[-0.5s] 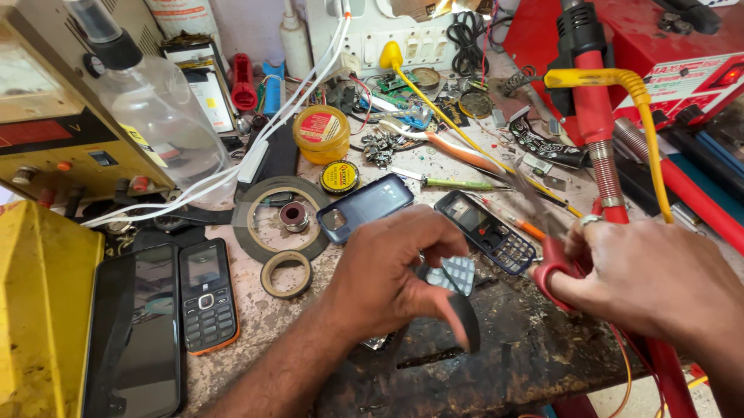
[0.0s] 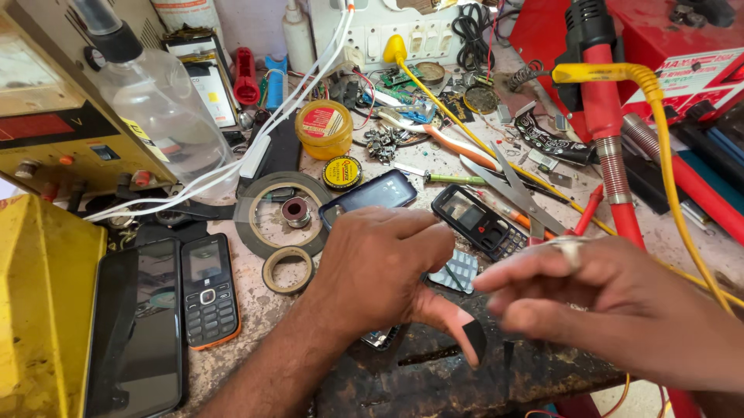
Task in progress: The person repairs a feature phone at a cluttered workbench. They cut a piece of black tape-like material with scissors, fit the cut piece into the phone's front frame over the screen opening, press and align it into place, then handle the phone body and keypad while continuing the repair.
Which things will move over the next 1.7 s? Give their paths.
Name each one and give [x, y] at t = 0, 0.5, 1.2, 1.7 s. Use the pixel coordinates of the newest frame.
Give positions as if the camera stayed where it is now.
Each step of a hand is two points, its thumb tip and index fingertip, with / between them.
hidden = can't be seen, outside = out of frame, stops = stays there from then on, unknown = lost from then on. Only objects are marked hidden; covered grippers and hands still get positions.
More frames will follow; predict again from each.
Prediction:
small piece of black tape: [474, 338] [483, 306] [501, 239] [492, 238]
opened black feature phone body: [381, 336] [381, 336] [419, 258] [460, 245]
left hand: [468, 339]/[423, 263] [467, 316]/[415, 248] [428, 304]/[390, 240] [438, 296]/[449, 203]
right hand: [512, 309]/[490, 286] [498, 303]/[497, 299] [516, 236]/[522, 225] [510, 246]/[498, 217]

